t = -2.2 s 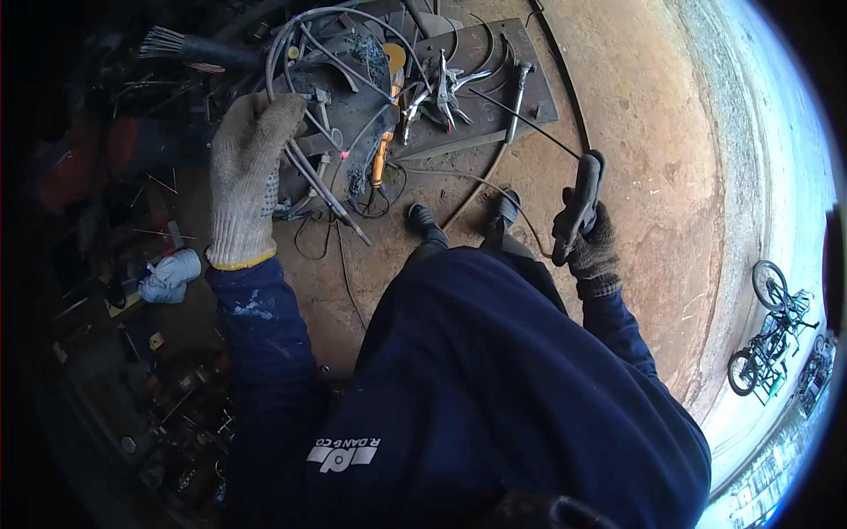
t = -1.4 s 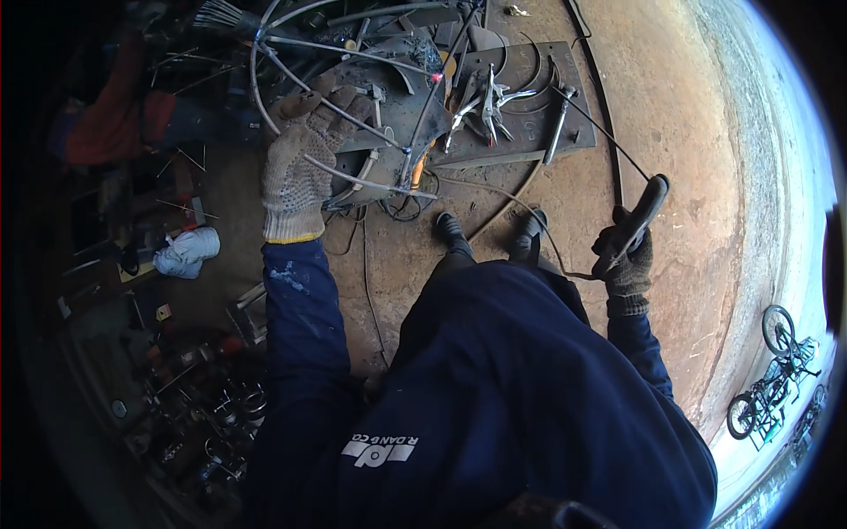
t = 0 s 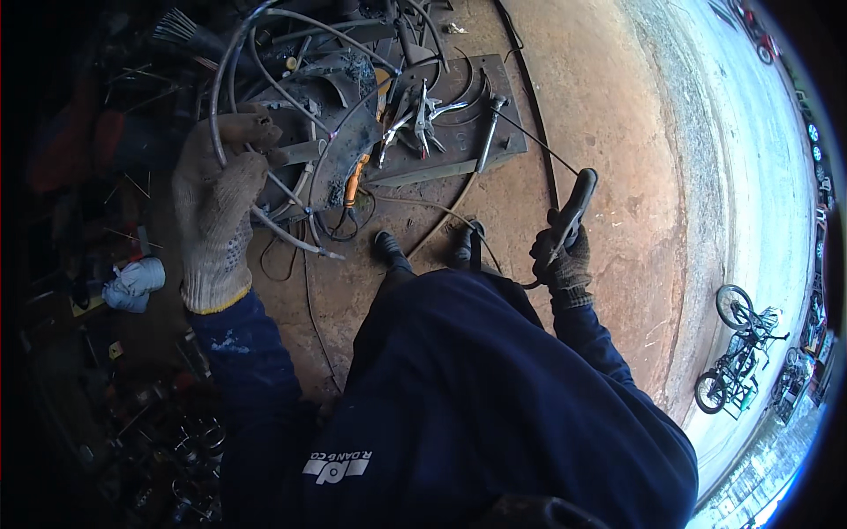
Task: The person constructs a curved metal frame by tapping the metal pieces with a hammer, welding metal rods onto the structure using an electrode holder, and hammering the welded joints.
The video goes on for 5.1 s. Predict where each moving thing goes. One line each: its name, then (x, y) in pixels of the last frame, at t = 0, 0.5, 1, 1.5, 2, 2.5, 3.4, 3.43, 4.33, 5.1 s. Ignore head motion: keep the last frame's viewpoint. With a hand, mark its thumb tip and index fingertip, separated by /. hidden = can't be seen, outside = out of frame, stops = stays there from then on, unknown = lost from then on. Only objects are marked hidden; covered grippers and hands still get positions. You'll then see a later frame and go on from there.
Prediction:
curved metal rod frame: (311, 119) (354, 106) (385, 124) (357, 151) (358, 152) (351, 150) (343, 148) (344, 148) (343, 140) (297, 148)
electrode holder with welding rod: (569, 216) (571, 216) (576, 213) (574, 215) (580, 201) (457, 133) (428, 145) (428, 145) (614, 202) (586, 32)
left hand: (246, 153)/(251, 122) (324, 161)/(304, 118) (367, 202)/(376, 187) (352, 204)/(360, 193) (351, 201)/(364, 188) (350, 204)/(359, 192) (361, 186)/(322, 162) (359, 184)/(327, 161) (296, 181)/(311, 164) (280, 207)/(293, 193)
right hand: (545, 229)/(552, 215) (548, 231)/(556, 220) (553, 226)/(558, 220) (550, 231)/(558, 221) (549, 210)/(543, 199) (427, 151)/(411, 146) (384, 184)/(373, 173) (386, 184)/(375, 173) (591, 185)/(578, 180) (576, 53)/(568, 47)

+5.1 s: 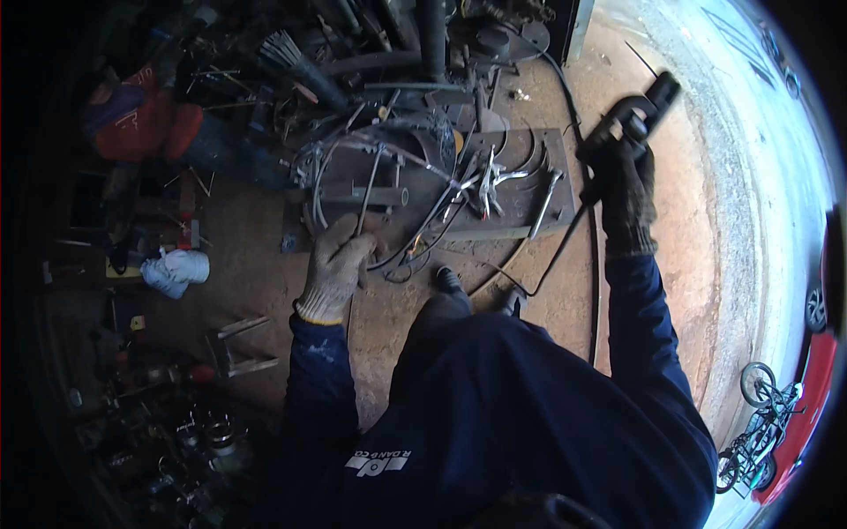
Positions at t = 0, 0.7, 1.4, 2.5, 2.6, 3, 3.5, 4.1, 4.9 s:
curved metal rod frame: (390, 192) (346, 183) (349, 183) (330, 224) (323, 224) (304, 255) (283, 253) (272, 238) (281, 248)
electrode holder with welding rod: (633, 122) outside hidden hidden hidden hidden hidden hidden hidden
left hand: (368, 238)/(380, 229) (331, 227)/(345, 216) (306, 202)/(306, 193) (334, 270)/(292, 240) (339, 262)/(286, 238) (298, 288)/(252, 257) (273, 282)/(242, 260) (258, 264)/(228, 237) (273, 266)/(232, 236)
right hand: (624, 142)/(618, 134) outside (465, 79)/(461, 59) (355, 269)/(344, 244) (395, 273)/(382, 250) (487, 155)/(481, 161) (495, 160)/(496, 161) (530, 247)/(531, 258) (502, 222)/(507, 225)

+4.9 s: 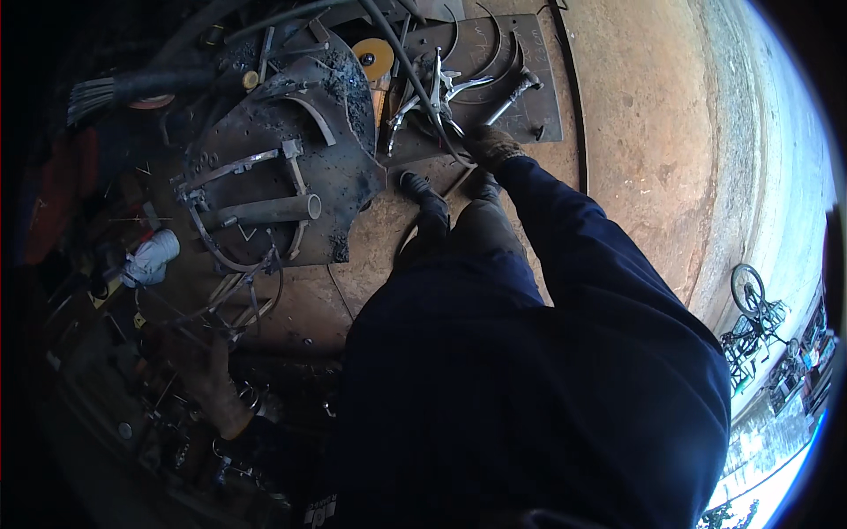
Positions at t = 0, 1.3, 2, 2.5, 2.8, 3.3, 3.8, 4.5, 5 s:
curved metal rod frame: (212, 302) (218, 324) (220, 318) (225, 313) (223, 308) (221, 308) (222, 316) (212, 302) (209, 296)
left hand: (214, 333)/(164, 320) (229, 348)/(177, 336) (229, 344)/(182, 330) (230, 346)/(189, 327) (231, 341)/(177, 326) (227, 338)/(181, 332) (231, 341)/(189, 337) (219, 335)/(184, 324) (213, 339)/(179, 318)
right hand: (463, 142)/(470, 140) (464, 99)/(448, 81) (489, 114)/(482, 87) (505, 168)/(513, 130) (457, 106)/(457, 77) (248, 78)/(242, 47) (225, 110)/(223, 99) (202, 73)/(198, 62) (188, 86)/(180, 69)

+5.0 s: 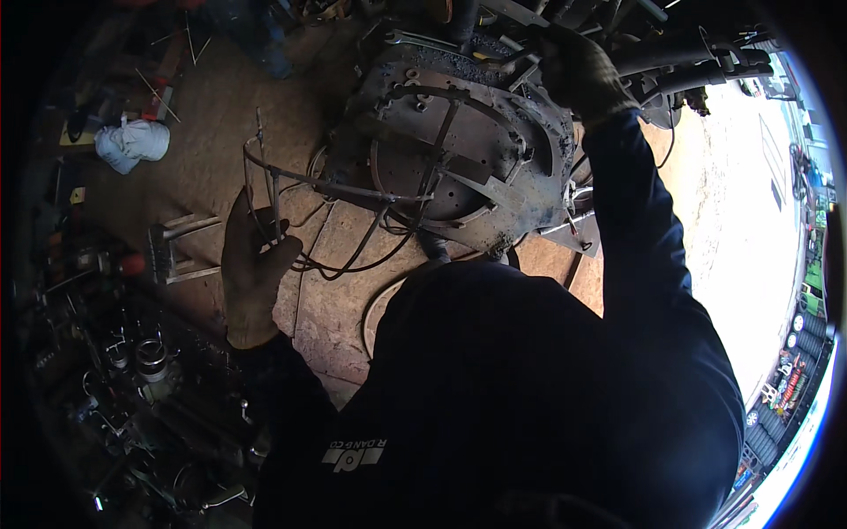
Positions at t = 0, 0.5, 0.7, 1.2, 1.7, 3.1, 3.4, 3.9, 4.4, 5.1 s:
curved metal rod frame: (333, 196) (428, 206) (468, 232) (490, 253) (490, 245) (502, 251) (498, 261) (479, 265) stops
metal hammer: hidden (593, 154) (629, 206) (611, 215) (573, 216) (552, 200) (560, 205) (557, 216) (539, 239) (530, 242)
left hand: (292, 243)/(254, 188) (392, 258)/(343, 205) (460, 293)/(400, 253) (489, 293)/(437, 285) (473, 277)/(472, 279) (481, 282)/(486, 291) (479, 286)/(476, 295) (457, 265)/(419, 270) (452, 282)/(423, 282) (459, 278)/(427, 280)
right hand: (534, 54)/(528, 34) (590, 205)/(580, 183) (606, 229)/(609, 200) (611, 247)/(599, 237) (576, 246)/(569, 238) (556, 241)/(553, 223) (572, 237)/(568, 226) (571, 239)/(563, 222) (564, 245)/(551, 227) (566, 241)/(548, 226)

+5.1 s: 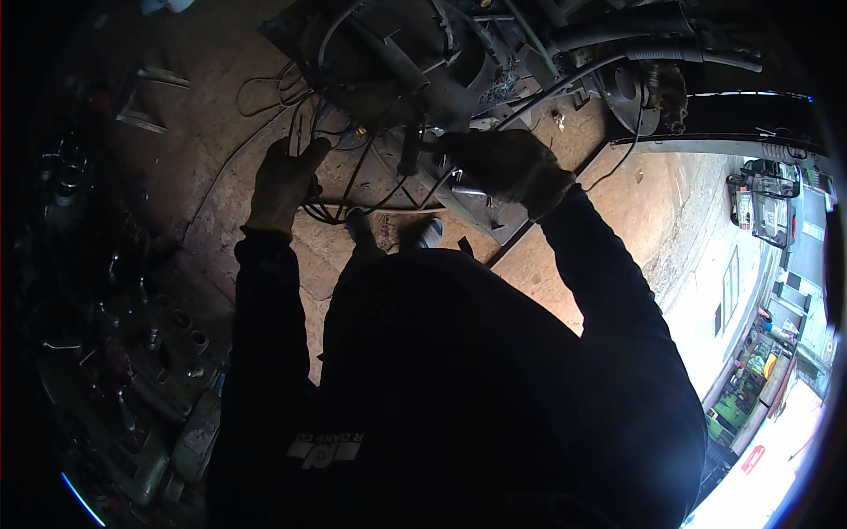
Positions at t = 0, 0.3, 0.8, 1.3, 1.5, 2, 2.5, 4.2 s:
metal hammer: (421, 148) (429, 137) (426, 135) (422, 142) (420, 143) (419, 139) (462, 116) (458, 119)
left hand: (325, 142)/(302, 149) (329, 140)/(306, 150) (334, 139)/(303, 140) (334, 137)/(313, 141) (332, 138)/(310, 142) (332, 143)/(307, 139) (335, 166)/(299, 157) (333, 171)/(303, 168)
right hand: (462, 165)/(448, 139) (465, 165)/(457, 143) (456, 158)/(457, 146) (457, 162)/(452, 146) (460, 162)/(447, 145) (460, 165)/(451, 149) (445, 183)/(448, 148) (454, 177)/(458, 147)

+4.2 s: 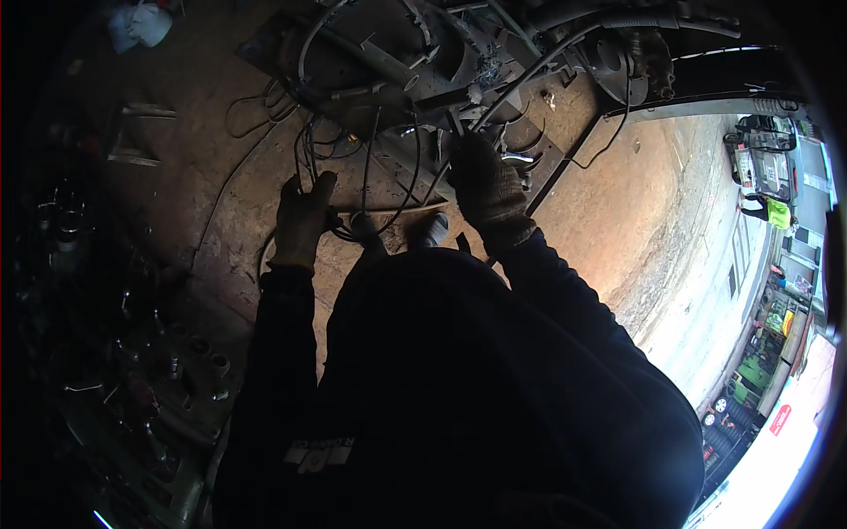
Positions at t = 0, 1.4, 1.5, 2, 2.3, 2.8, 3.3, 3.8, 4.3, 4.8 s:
curved metal rod frame: (364, 165) (395, 171) (394, 173) (394, 171) (392, 173) (389, 172) (389, 174) (316, 162) (334, 121) (364, 147)
metal hammer: (450, 111) (449, 110) (453, 110) (450, 110) (448, 109) (441, 105) (435, 108) (510, 128) (510, 130) (496, 143)
left hand: (332, 178)/(302, 179) (398, 222)/(393, 205) (398, 222)/(393, 205) (400, 227)/(393, 201) (400, 224)/(391, 200) (393, 224)/(381, 202) (390, 229)/(385, 203) (331, 187)/(268, 154) (338, 180)/(293, 135) (357, 198)/(375, 184)
right hand: (454, 170)/(453, 139) (443, 163)/(448, 142) (444, 162)/(449, 141) (441, 159)/(451, 141) (447, 159)/(453, 141) (446, 150)/(451, 132) (450, 156)/(449, 133) (493, 188)/(498, 157) (488, 187)/(496, 161) (483, 184)/(492, 167)

